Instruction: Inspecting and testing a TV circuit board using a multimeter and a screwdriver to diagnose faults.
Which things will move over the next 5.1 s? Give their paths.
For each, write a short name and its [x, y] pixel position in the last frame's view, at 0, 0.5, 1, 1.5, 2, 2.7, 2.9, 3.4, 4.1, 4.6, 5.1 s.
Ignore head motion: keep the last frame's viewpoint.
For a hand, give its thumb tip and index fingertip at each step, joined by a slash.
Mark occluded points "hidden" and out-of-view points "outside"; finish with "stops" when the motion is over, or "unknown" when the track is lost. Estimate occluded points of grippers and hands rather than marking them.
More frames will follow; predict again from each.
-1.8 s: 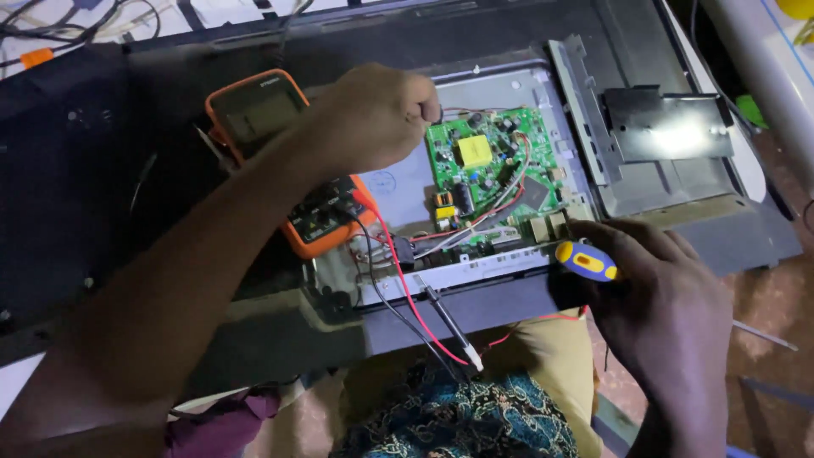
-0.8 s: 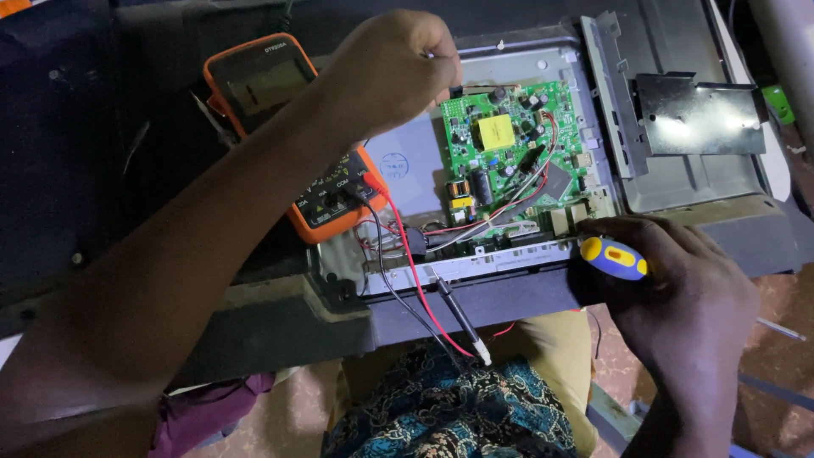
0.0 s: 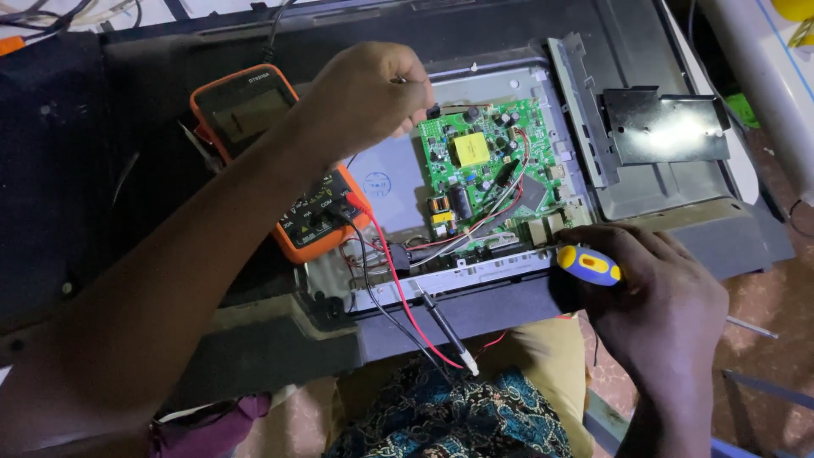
orange multimeter: [277, 162] [277, 162] [254, 150] [249, 156] [251, 163] stops
thin black wire: [402, 80] [416, 99] [368, 140] [358, 152] [374, 144] [426, 178] [420, 174] [406, 137] [352, 157] [344, 223] [344, 223]
left hand: [415, 93]/[429, 113] [419, 102]/[420, 118] [304, 234]/[336, 237] [336, 224]/[338, 234] [372, 219]/[360, 233] [430, 190]/[420, 196] [426, 182]/[433, 185] [414, 152]/[426, 146] [382, 97]/[388, 85] [406, 131]/[418, 117] [413, 150]/[430, 123]
right hand: [575, 278]/[572, 235] [575, 271]/[577, 236] [570, 277]/[579, 232] [577, 272]/[575, 235] [566, 273]/[579, 236] [577, 276]/[576, 234] [577, 275]/[576, 236] [561, 263]/[582, 232] [571, 273]/[573, 237] [562, 272]/[572, 235] [574, 268]/[577, 238]

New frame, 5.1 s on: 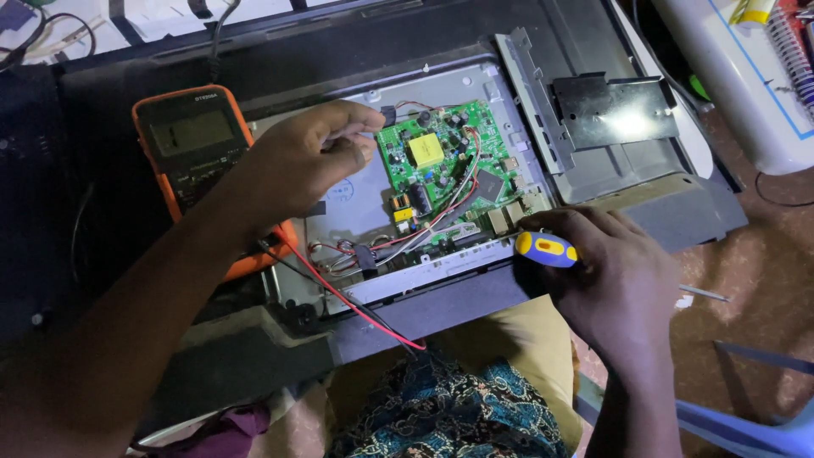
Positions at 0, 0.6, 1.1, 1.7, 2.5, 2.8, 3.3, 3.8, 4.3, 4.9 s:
blue and yellow screwdriver: [546, 248] [545, 249] [545, 250] [544, 249] [549, 250] [551, 250] [552, 248] [556, 247] [558, 246] [591, 245]
left hand: [365, 152]/[383, 124] [367, 152]/[388, 137] [366, 159]/[387, 135] [364, 160]/[385, 143] [369, 162]/[390, 143] [370, 164]/[390, 147] [367, 167]/[388, 149] [368, 161]/[388, 153] stops
right hand: [535, 253]/[534, 224] [540, 250]/[531, 225] [537, 255]/[531, 226] [529, 252]/[532, 225] [524, 259]/[534, 222] [521, 254]/[534, 223] [529, 258]/[533, 226] [530, 254]/[535, 224] [536, 258]/[538, 219] [568, 255]/[556, 218]

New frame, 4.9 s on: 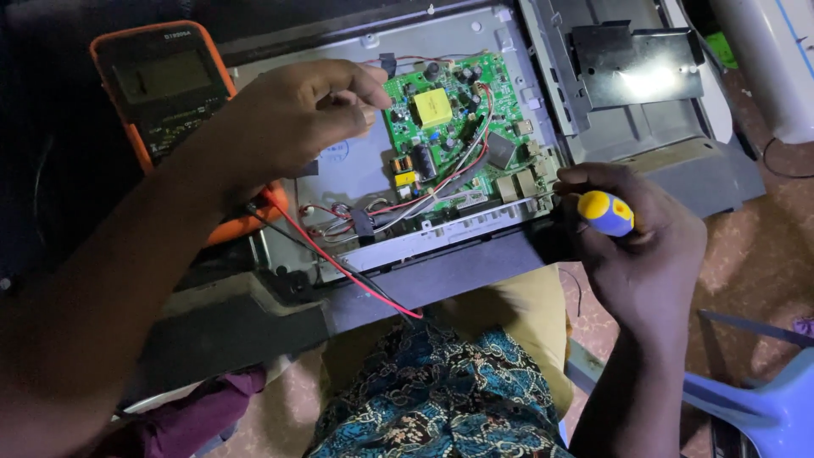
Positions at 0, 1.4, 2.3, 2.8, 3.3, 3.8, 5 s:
blue and yellow screwdriver: [605, 212] [608, 213] [609, 214] [607, 214] [606, 215] [603, 214] [543, 163]
left hand: [367, 117]/[387, 111] [365, 115]/[388, 108] [366, 114]/[387, 110] [365, 114]/[386, 109] [368, 114]/[390, 113] [366, 113]/[389, 112] [394, 113]/[403, 75]
right hand: [579, 224]/[569, 182] [584, 233]/[569, 182] [583, 231]/[570, 183] [581, 231]/[567, 186] [585, 231]/[568, 184] [576, 219]/[567, 184] [527, 187]/[523, 130]

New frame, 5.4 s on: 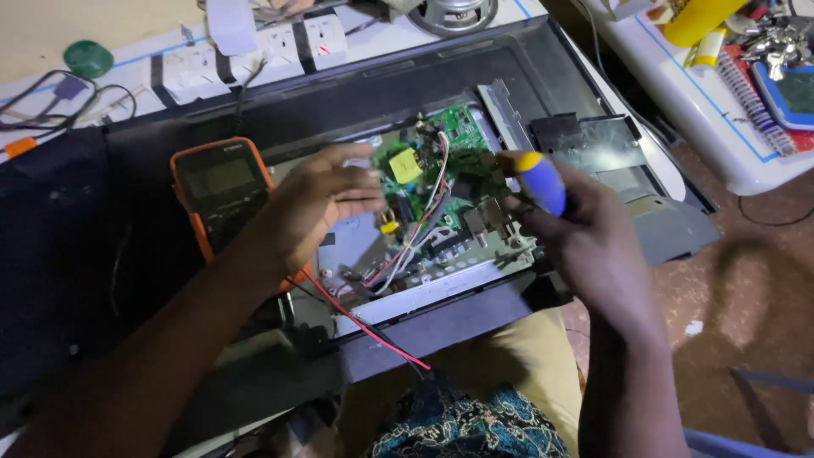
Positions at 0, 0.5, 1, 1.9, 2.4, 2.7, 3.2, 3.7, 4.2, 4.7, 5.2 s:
blue and yellow screwdriver: [541, 184] [571, 170] [604, 181] [586, 229] [563, 225] [560, 225] [577, 223] [566, 224] [576, 222] [594, 225] [597, 227]
green circuit board: [445, 181] [437, 160] [435, 160] [463, 208] [444, 200] [441, 199] [448, 196] [445, 196] [438, 195] [446, 189] [448, 191]
left hand: [374, 174]/[375, 151] [425, 262]/[401, 150] [425, 269]/[413, 180] [446, 292]/[434, 221] [376, 211]/[378, 181] [376, 201]/[366, 171] [380, 201]/[375, 162] [366, 199]/[373, 163] [359, 196]/[366, 170] [374, 187]/[376, 164] [376, 186]/[376, 163]
right hand: [507, 209]/[495, 165] [509, 183]/[504, 139] [551, 193]/[535, 154] [540, 228]/[533, 209] [527, 236]/[521, 206] [523, 236]/[518, 206] [531, 232]/[529, 200] [526, 236]/[521, 195] [537, 244]/[525, 190] [545, 238]/[537, 197] [544, 240]/[536, 202]

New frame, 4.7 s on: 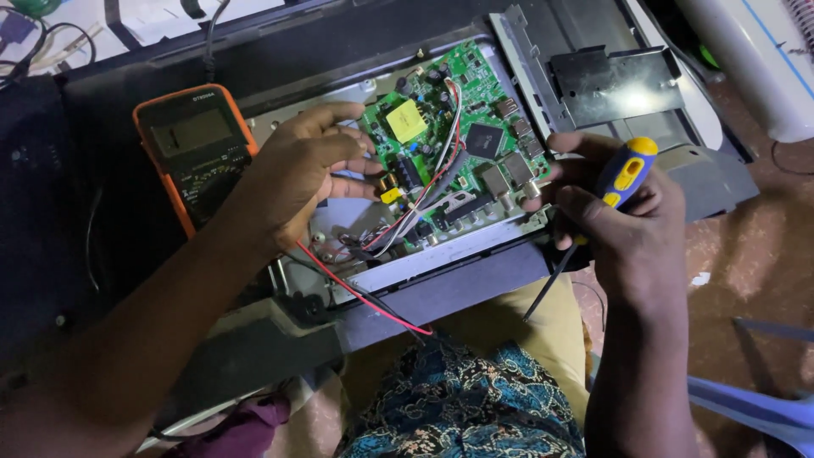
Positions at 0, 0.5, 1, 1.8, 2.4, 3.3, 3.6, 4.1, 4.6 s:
blue and yellow screwdriver: [622, 181] [625, 183] [623, 184] [605, 185] [576, 183] [546, 186] [542, 186] stops
green circuit board: [449, 140] [451, 142] [451, 143] [446, 142] [440, 143] [435, 133] stops
left hand: [367, 139]/[370, 111] [369, 138]/[369, 110] [366, 136]/[369, 108] [360, 134]/[365, 105] [348, 136]/[354, 104] [348, 138]/[351, 95] stops
right hand: [563, 196]/[556, 148] [561, 198]/[554, 154] [559, 198]/[552, 154] [549, 201]/[545, 157] [541, 210]/[521, 150] [529, 218]/[511, 155] [528, 221]/[509, 156] [520, 213]/[517, 160] [510, 207]/[513, 162]

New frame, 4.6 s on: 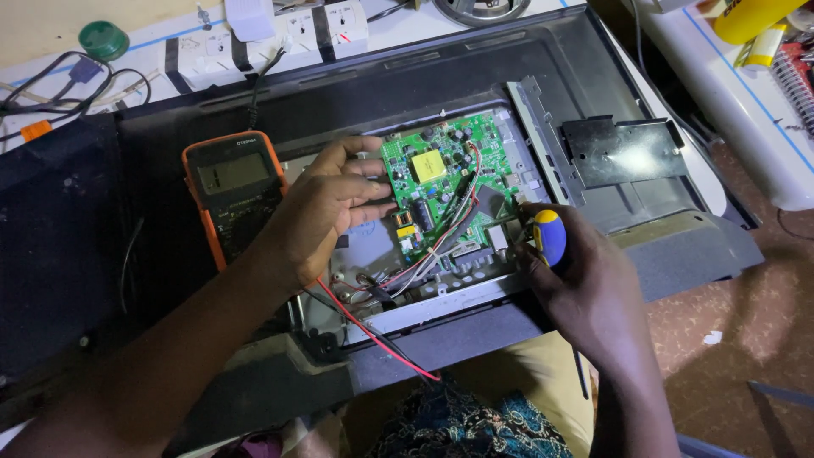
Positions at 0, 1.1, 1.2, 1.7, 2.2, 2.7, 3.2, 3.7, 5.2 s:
green circuit board: [454, 191] [454, 192] [454, 192] [454, 193] [454, 194] [455, 209] stops
left hand: [381, 189]/[382, 150] [376, 189]/[380, 148] [377, 190]/[379, 149] [377, 190]/[380, 149] [375, 190]/[382, 150] [378, 187]/[392, 167] [383, 186]/[394, 162] [361, 179]/[379, 163] [334, 192]/[361, 180]
right hand: [522, 260]/[526, 217] [525, 262]/[526, 215] [529, 266]/[524, 215] [526, 264]/[526, 216] [529, 268]/[524, 217] [521, 257]/[545, 260] [521, 259]/[522, 235] [525, 253]/[538, 240] [530, 259]/[546, 238]

